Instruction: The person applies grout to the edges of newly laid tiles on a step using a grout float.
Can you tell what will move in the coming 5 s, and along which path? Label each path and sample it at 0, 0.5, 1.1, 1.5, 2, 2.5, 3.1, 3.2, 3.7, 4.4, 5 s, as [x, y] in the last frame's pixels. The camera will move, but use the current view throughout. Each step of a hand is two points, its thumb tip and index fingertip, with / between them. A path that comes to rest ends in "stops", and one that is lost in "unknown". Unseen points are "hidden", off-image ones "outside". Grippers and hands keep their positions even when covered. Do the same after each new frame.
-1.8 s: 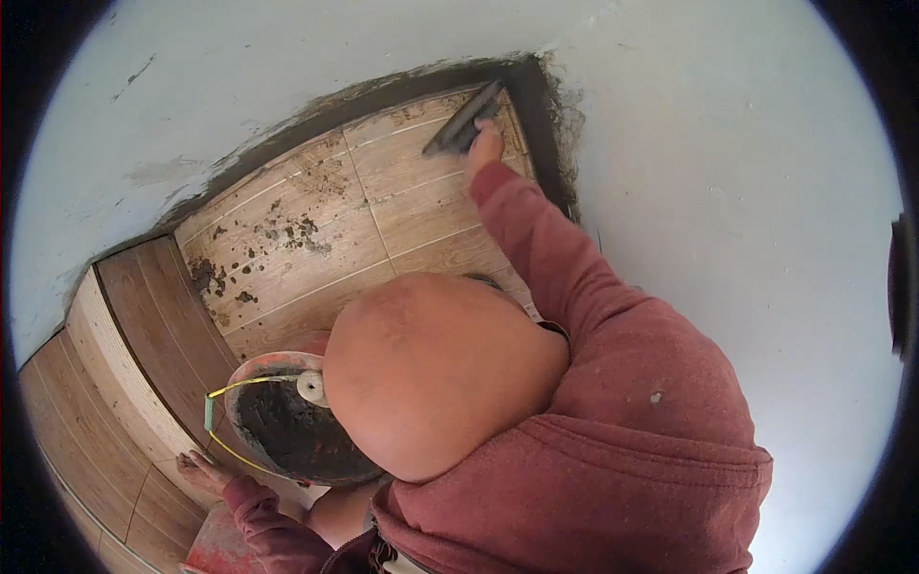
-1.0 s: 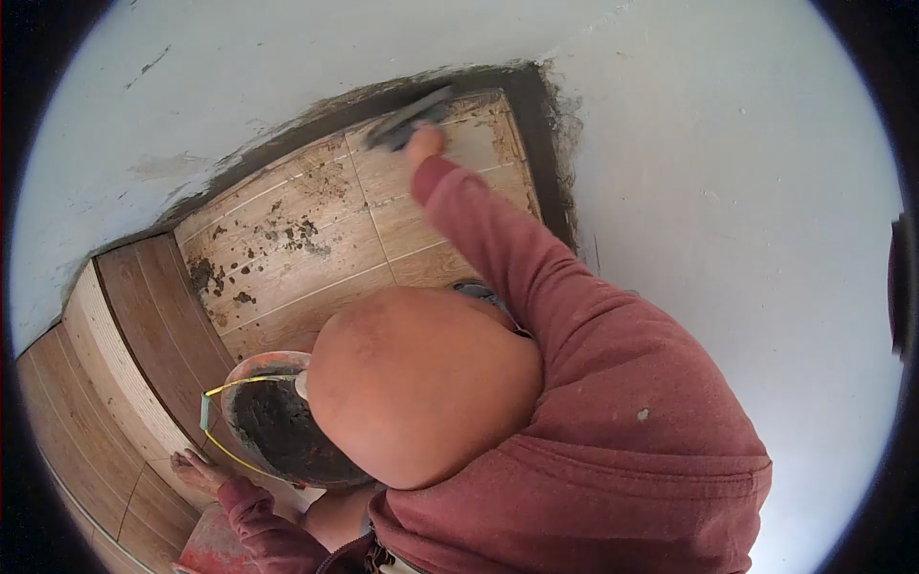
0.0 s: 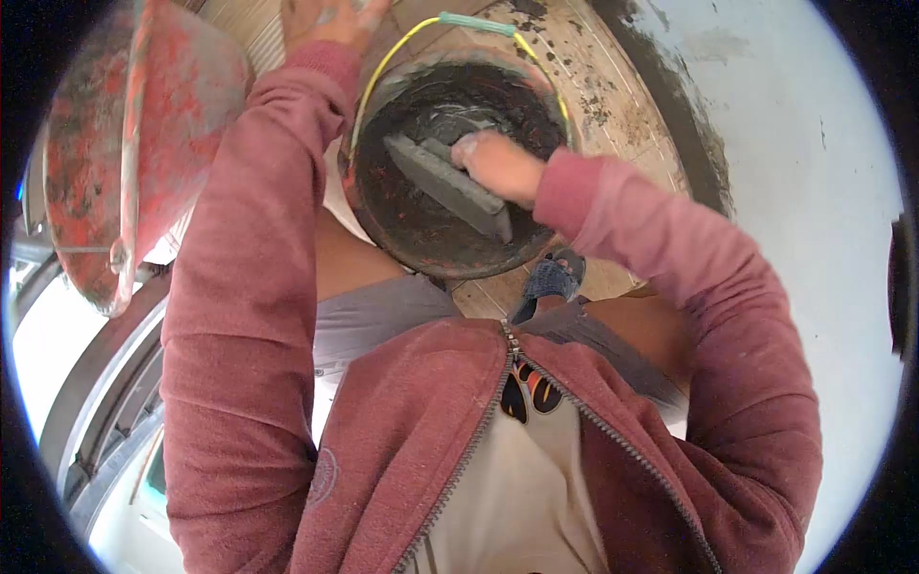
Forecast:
dark gray grout float: [447, 187] [451, 205] [446, 196] [746, 155] [685, 217] [658, 153] [670, 187] [692, 210] [695, 219] [675, 169] [652, 103]
right hand: [460, 166]/[462, 167] [460, 188]/[456, 191] [462, 179]/[453, 186] [752, 149]/[748, 151] [690, 232]/[689, 215] [667, 164]/[662, 159] [673, 193]/[670, 186] [694, 213]/[690, 203] [698, 223]/[694, 211] [673, 170]/[673, 165] [654, 117]/[646, 110]

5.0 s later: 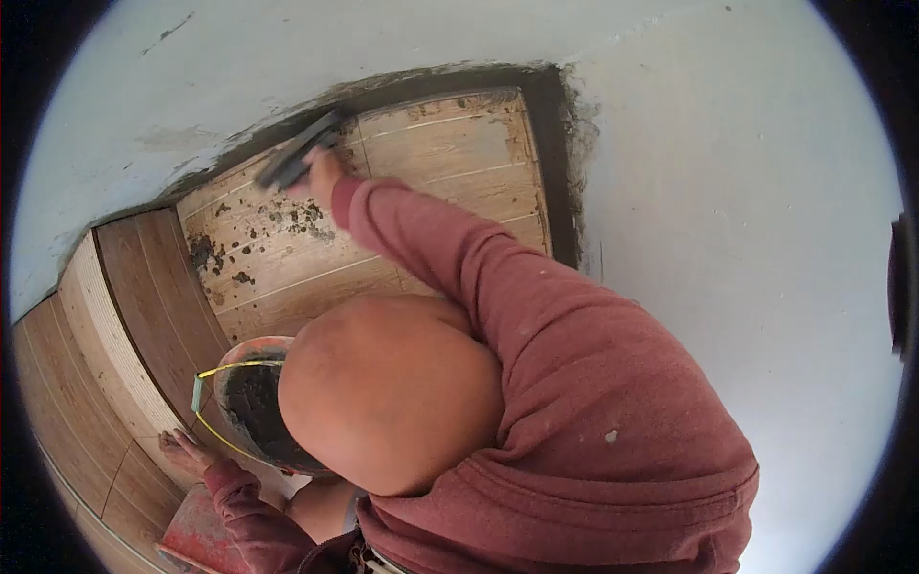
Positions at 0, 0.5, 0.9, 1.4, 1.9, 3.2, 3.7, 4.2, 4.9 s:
dark gray grout float: [300, 151] [300, 159] [284, 170] [302, 152] [325, 158] [467, 94] [379, 114] [318, 171] [256, 214]
right hand: [315, 154]/[311, 154] [308, 163]/[310, 159] [301, 165]/[297, 162] [306, 183]/[319, 158] [341, 162]/[345, 155] [454, 108]/[442, 102] [371, 124]/[366, 124] [300, 209]/[299, 191] [256, 212]/[250, 216]

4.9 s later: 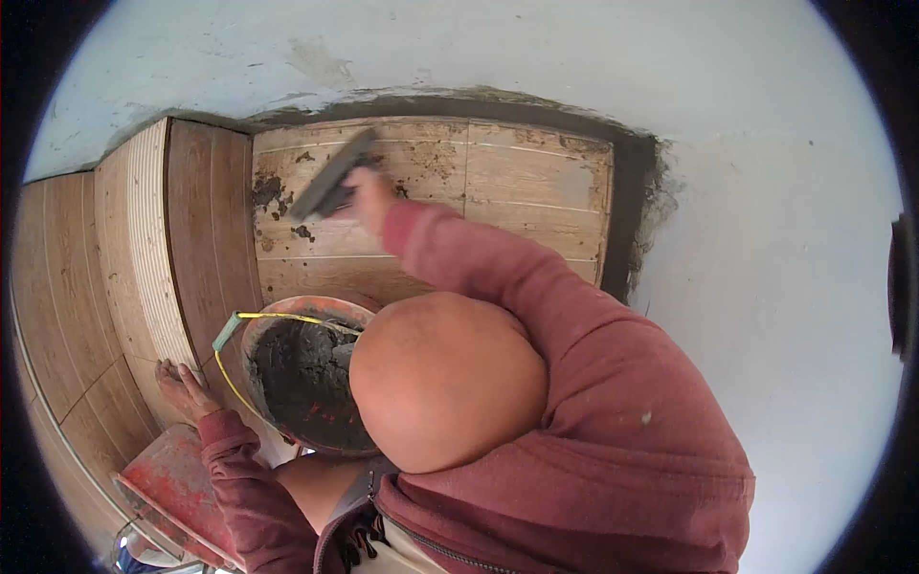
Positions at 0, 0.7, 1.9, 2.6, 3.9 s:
dark gray grout float: [333, 175] [531, 163] [339, 390] stops
right hand: [355, 172]/[345, 174] [547, 168]/[536, 162] [585, 170]/[594, 170] [554, 148]/[562, 141] [460, 141]/[475, 127]

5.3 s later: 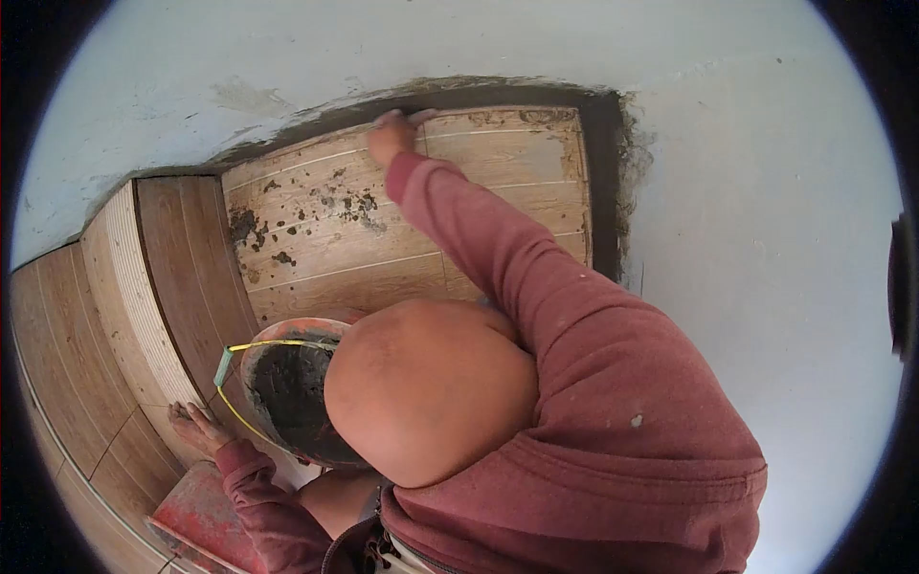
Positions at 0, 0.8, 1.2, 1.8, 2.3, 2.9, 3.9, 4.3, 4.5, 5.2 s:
right hand: [374, 132]/[382, 125] [326, 173]/[315, 160] [525, 148]/[517, 118] [561, 137]/[572, 121] [557, 129]/[564, 113] [565, 133]/[574, 119] [546, 125]/[561, 112] [374, 150]/[388, 126] [293, 175]/[310, 146] [254, 209]/[243, 183]

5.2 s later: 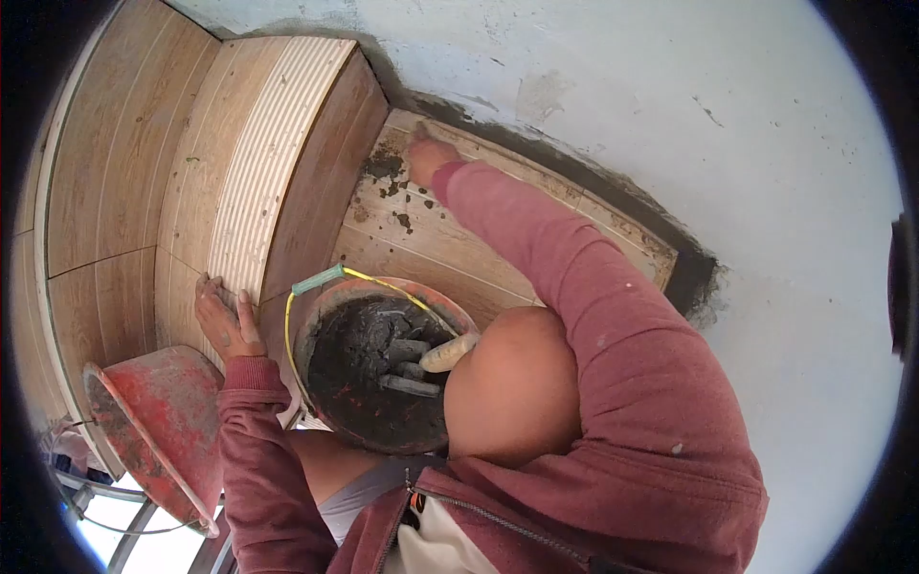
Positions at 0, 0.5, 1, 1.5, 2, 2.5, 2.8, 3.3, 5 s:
wooden-handled trowel: [437, 359] [437, 359] [437, 359] [437, 359] [437, 359] [437, 359] [410, 359] [382, 353] [471, 454]
left hand: [240, 289]/[218, 280] [243, 291]/[219, 281] [244, 292]/[215, 280] [242, 292]/[214, 278] [241, 296]/[214, 284] [241, 291]/[202, 274] [236, 296]/[198, 280] [227, 353]/[207, 338] [203, 536]/[182, 509]
right hand: [418, 163]/[420, 133] [472, 167]/[470, 147] [537, 236]/[538, 207] [584, 269]/[582, 263] [498, 239]/[503, 228] [408, 333]/[408, 317] [435, 385]/[432, 376] [440, 406]/[429, 382] [524, 495]/[521, 487]

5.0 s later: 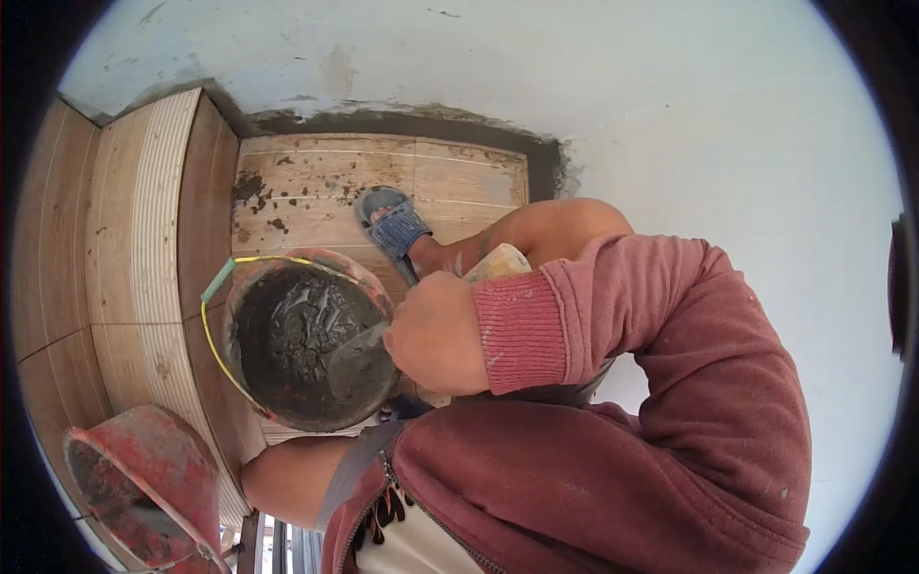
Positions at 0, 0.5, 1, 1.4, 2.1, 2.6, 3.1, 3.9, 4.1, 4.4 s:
wooden-handled trowel: [379, 340] [361, 342] [350, 296] [329, 261] [286, 333] [302, 313] [305, 316] [315, 302] [309, 296] [305, 298]
mortar bucket with yellow handle: [310, 342] [308, 337] [283, 278] stops
left hand: [210, 569]/[190, 561] [294, 425]/[324, 405] [260, 372]/[255, 360] [271, 381]/[249, 371] [319, 360]/[315, 340] [334, 338]/[331, 326] [337, 343]/[335, 331] [348, 326]/[343, 314] [343, 322]/[337, 310] [339, 322]/[334, 310]
right hand: [444, 354]/[438, 349] [422, 352]/[422, 339] [413, 305]/[414, 291] [381, 295]/[373, 266] [526, 189]/[525, 182] [529, 179]/[528, 170] [537, 172]/[537, 166] [527, 176]/[525, 170] [524, 184]/[523, 177] [528, 184]/[524, 173]

